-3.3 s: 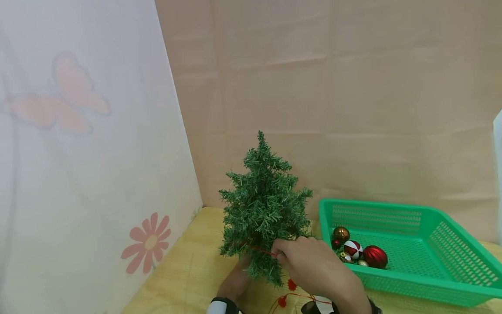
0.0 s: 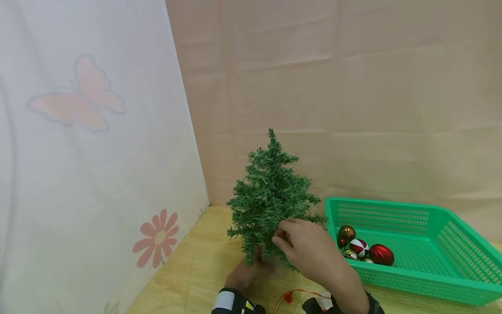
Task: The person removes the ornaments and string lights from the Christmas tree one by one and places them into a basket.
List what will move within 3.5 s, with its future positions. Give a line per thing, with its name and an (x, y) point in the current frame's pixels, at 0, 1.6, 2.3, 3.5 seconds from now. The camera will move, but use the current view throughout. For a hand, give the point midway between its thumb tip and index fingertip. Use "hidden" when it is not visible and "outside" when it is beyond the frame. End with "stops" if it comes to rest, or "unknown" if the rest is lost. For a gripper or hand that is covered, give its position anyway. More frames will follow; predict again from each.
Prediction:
red string lights with battery box: (292, 296) (291, 295) (278, 298) (282, 296)

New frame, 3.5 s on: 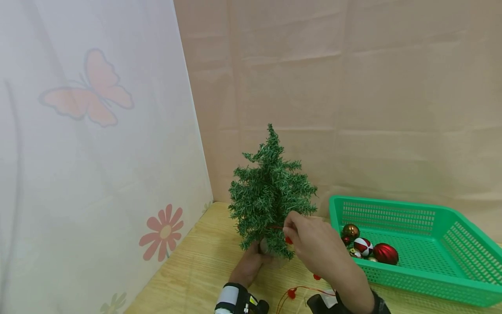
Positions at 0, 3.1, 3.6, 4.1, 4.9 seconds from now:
right hand: (290, 236) (291, 249) (285, 250) stops

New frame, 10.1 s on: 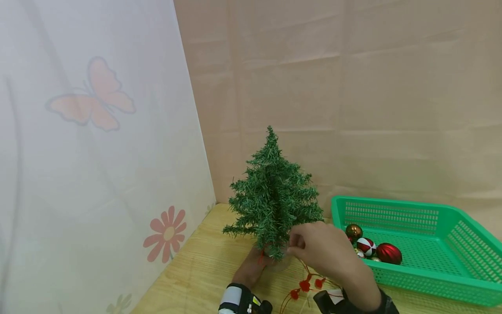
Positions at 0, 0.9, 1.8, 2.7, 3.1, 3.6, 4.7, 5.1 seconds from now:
red string lights with battery box: (304, 286) (300, 292) (311, 290) outside outside outside outside outside
right hand: (293, 257) (286, 275) (312, 256) (323, 249) (334, 264) outside outside outside

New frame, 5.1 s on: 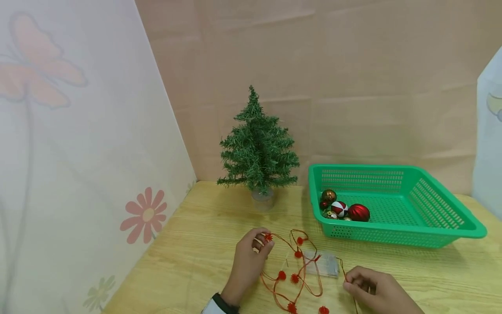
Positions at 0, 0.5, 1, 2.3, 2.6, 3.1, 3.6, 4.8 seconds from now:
red string lights with battery box: (304, 274) (309, 272) (312, 275) (309, 278) (310, 279) (310, 279) (308, 285) (320, 303)
left hand: (278, 242) (302, 270) (311, 302) (310, 307) outside (294, 308) (307, 285) (321, 312)
right hand: (352, 290) (348, 281) (344, 285) outside outside (338, 286) outside unknown

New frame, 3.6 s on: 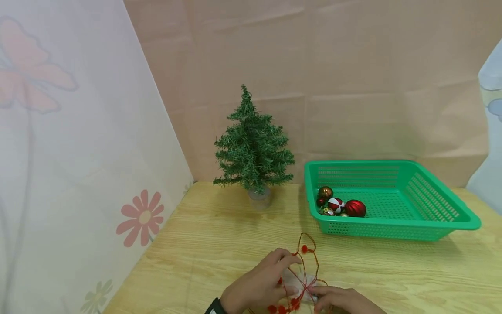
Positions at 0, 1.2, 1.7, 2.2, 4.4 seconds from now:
red string lights with battery box: (302, 283) (311, 300) (297, 264) (326, 298) hidden
left hand: (304, 283) (317, 309) (303, 256) (332, 301) (303, 285)

